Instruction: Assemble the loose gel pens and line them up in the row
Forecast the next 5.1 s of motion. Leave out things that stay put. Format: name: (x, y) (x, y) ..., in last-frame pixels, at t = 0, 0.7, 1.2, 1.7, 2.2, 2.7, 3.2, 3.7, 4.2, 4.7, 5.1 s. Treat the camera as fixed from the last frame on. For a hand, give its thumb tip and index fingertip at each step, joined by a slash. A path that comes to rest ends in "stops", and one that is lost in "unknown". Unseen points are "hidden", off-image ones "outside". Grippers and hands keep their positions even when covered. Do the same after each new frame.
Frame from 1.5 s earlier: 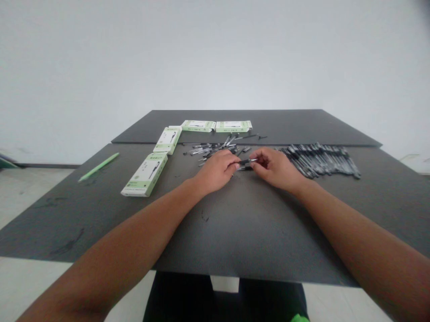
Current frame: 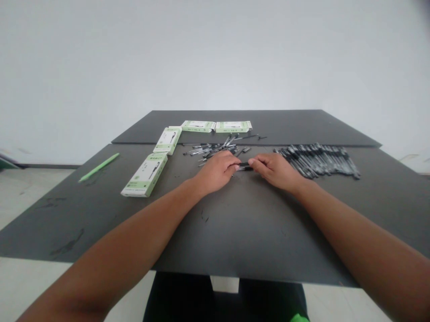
clear gel pen with black grip: (241, 164) (241, 163) (241, 163) (242, 163) (241, 163) (242, 163) (241, 163) (239, 160) (228, 154) stops
left hand: (238, 166)/(242, 167) (237, 165)/(241, 166) (237, 165)/(241, 166) (237, 165)/(241, 167) (237, 163)/(240, 166) (237, 163)/(240, 164) (237, 164)/(240, 165) (235, 161)/(239, 163) (226, 157)/(230, 157) stops
right hand: (249, 162)/(258, 172) (250, 162)/(252, 167) (249, 162)/(253, 168) (250, 161)/(254, 168) (250, 163)/(253, 168) (250, 163)/(254, 169) (250, 167)/(251, 169) (251, 161)/(251, 164) (268, 153)/(262, 145) (273, 147)/(267, 140) (252, 152)/(250, 143)

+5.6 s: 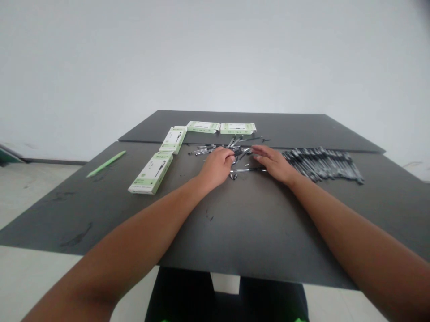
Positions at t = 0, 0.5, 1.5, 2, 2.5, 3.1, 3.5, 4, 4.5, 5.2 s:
clear gel pen with black grip: (233, 156) (234, 156) (235, 156) (236, 156) (237, 157) (239, 158) (241, 158) (241, 158) (244, 155) (246, 155)
left hand: (233, 157)/(236, 158) (233, 158)/(236, 159) (234, 159)/(236, 159) (235, 159)/(237, 161) (235, 160)/(238, 162) (237, 161)/(241, 162) (238, 161)/(241, 162) (239, 161)/(242, 162) (241, 158)/(245, 157) (244, 158)/(247, 158)
right hand: (256, 157)/(249, 146) (250, 161)/(242, 152) (261, 152)/(254, 147) (260, 152)/(259, 145) (264, 147)/(267, 145) (259, 151)/(261, 149) (257, 153)/(258, 151) (256, 154)/(256, 152) (265, 145)/(259, 153) (268, 143)/(272, 167)

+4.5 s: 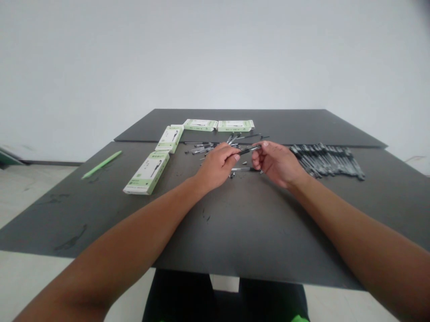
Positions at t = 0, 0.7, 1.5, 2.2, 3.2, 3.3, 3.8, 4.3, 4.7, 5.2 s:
clear gel pen with black grip: (241, 153) (242, 153) (242, 151) (277, 147) (280, 160) (280, 161) hidden hidden hidden hidden
right hand: (262, 142)/(256, 151) (264, 140)/(269, 165) (247, 155)/(247, 158) (272, 145)/(280, 145) (278, 152)/(279, 154) (278, 149)/(279, 149) (268, 163)/(261, 158) (276, 157)/(272, 158) (278, 163)/(277, 152) (281, 173)/(276, 163)

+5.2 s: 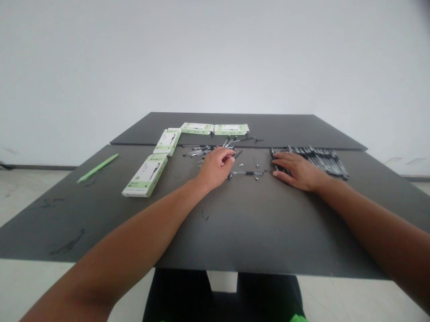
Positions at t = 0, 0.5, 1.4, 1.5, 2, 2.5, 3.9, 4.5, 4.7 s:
left hand: (231, 158)/(235, 156) (230, 158)/(234, 155) (226, 157)/(230, 152) (226, 157)/(229, 152) (223, 156)/(227, 152) (235, 168)/(239, 164) (229, 163)/(225, 165) (234, 165)/(231, 167) (237, 169)/(233, 167)
right hand: (275, 174)/(270, 165) (268, 158)/(264, 156) (261, 158)/(253, 158) (261, 158)/(252, 158) (247, 174)/(245, 176) (246, 171)/(245, 172) (248, 168)/(249, 169) (244, 166)/(243, 171) (244, 168)/(245, 173)

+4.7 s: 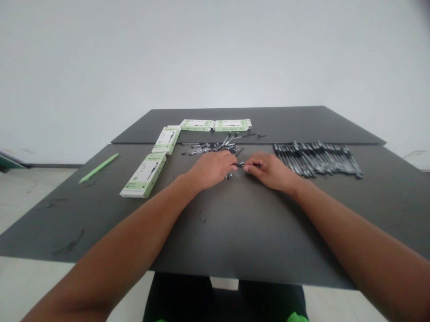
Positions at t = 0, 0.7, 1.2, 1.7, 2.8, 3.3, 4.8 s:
left hand: (237, 168)/(234, 166) (238, 169)/(234, 166) (236, 166)/(232, 170) (226, 165)/(224, 166) (215, 158)/(218, 159) (210, 153)/(214, 152) (205, 151)/(206, 154)
right hand: (245, 167)/(246, 173) (247, 169)/(247, 171) (247, 169)/(247, 171) (251, 169)/(250, 172) (254, 168)/(254, 171) (255, 169)/(254, 173) (250, 158)/(250, 163)

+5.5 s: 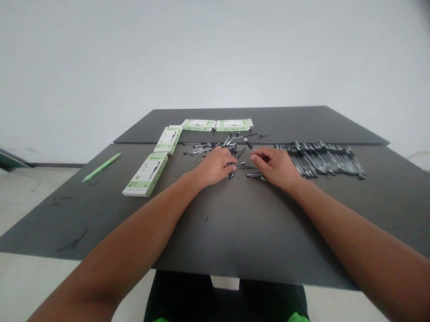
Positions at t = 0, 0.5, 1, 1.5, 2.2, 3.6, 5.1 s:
clear pen barrel with black grip: (254, 154) (256, 151) (252, 160) (250, 163) (249, 163) (254, 157) (251, 159)
thin gel ink refill: (238, 166) (228, 154) (216, 137) (218, 140) (227, 148) hidden hidden
left hand: (235, 167)/(237, 166) (229, 155)/(229, 157) (225, 140)/(224, 146) (227, 142)/(225, 148) (238, 153)/(234, 157) (231, 159)/(231, 155) (224, 149)/(226, 153)
right hand: (253, 157)/(253, 163) (253, 155)/(253, 162) (249, 163)/(255, 173) (247, 167)/(255, 175) (247, 167)/(254, 175) (251, 160)/(263, 170) (249, 163)/(260, 172)

